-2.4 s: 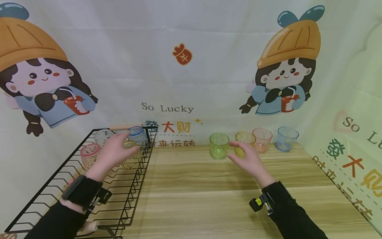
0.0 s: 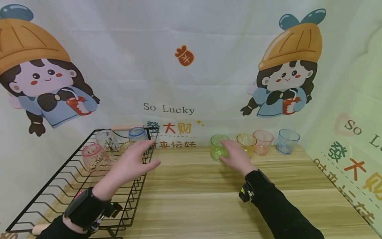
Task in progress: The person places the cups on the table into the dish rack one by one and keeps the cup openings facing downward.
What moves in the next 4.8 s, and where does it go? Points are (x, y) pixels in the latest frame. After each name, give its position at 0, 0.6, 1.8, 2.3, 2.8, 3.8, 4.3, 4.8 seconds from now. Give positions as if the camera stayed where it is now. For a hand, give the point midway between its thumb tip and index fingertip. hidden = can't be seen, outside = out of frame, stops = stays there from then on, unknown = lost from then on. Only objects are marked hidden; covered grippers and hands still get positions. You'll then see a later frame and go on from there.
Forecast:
green translucent cup: (219, 147) (220, 148) (221, 145) (220, 142) (217, 139) (205, 143) (201, 143) (199, 145)
left hand: (155, 147) (160, 151) (167, 150) (170, 149) (173, 146) (182, 144) (185, 143) (187, 144)
right hand: (214, 147) (214, 148) (221, 145) (224, 144) (221, 143) (211, 148) (209, 149) (207, 151)

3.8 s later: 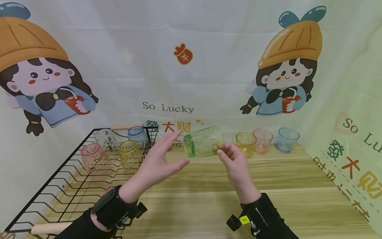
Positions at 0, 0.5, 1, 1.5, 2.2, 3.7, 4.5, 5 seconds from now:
green translucent cup: (204, 142) (200, 143) (198, 145) (197, 146) (189, 146) (148, 151) (119, 155) (102, 159)
left hand: (181, 143) (184, 143) (186, 144) (185, 144) (177, 143) (140, 144) (116, 145) (103, 148)
right hand: (210, 147) (208, 149) (206, 150) (204, 151) (212, 147) (237, 145) (241, 146) (245, 149)

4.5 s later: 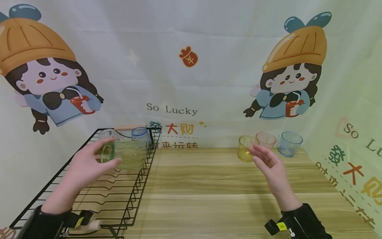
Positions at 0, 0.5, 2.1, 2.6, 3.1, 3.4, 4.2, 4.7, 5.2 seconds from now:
green translucent cup: (124, 155) (105, 159) hidden (84, 178) (86, 177) stops
left hand: (120, 145) (107, 148) unknown
right hand: (244, 149) (248, 151) (256, 147) (260, 139) (260, 138) (261, 138) (262, 139) (265, 141) (271, 141)

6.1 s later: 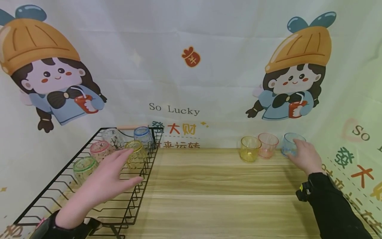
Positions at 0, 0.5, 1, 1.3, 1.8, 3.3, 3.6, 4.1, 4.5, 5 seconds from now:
blue translucent cup: (292, 145) (292, 145) (292, 145) (293, 145) (293, 149) (290, 142) (283, 139) (271, 137) (261, 136) (246, 138)
left hand: (139, 159) (148, 163) (156, 167) (159, 168) (161, 170) (172, 164) (173, 160) (173, 158) (176, 156) (180, 155)
right hand: (279, 146) (280, 146) (278, 146) (278, 147) (282, 149) (282, 144) (277, 142) (266, 141) (259, 141) (246, 143)

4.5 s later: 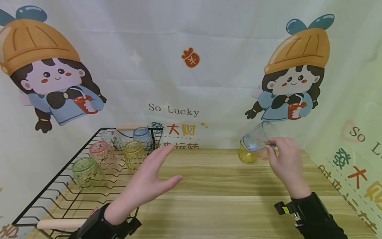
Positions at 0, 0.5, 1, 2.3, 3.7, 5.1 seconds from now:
blue translucent cup: (260, 137) (245, 138) (233, 139) (215, 146) (207, 148) (171, 141)
left hand: (175, 157) (179, 156) (182, 155) (195, 150) (191, 149) (157, 140)
right hand: (258, 142) (245, 144) (236, 148) (222, 154) (219, 154) (235, 157)

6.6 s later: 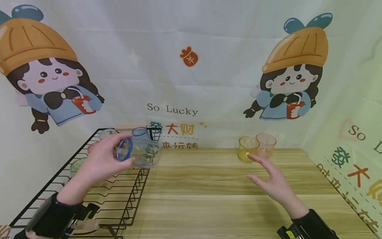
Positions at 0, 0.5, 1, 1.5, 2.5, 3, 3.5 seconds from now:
blue translucent cup: (139, 153) (131, 158) (125, 163) (121, 167) (123, 172) (125, 175) (126, 175)
left hand: (134, 145) (128, 148) (123, 151) (120, 155) (124, 161) (128, 162) (130, 160)
right hand: (239, 162) (241, 164) (243, 166) (247, 161) (252, 154) (249, 154) (248, 154)

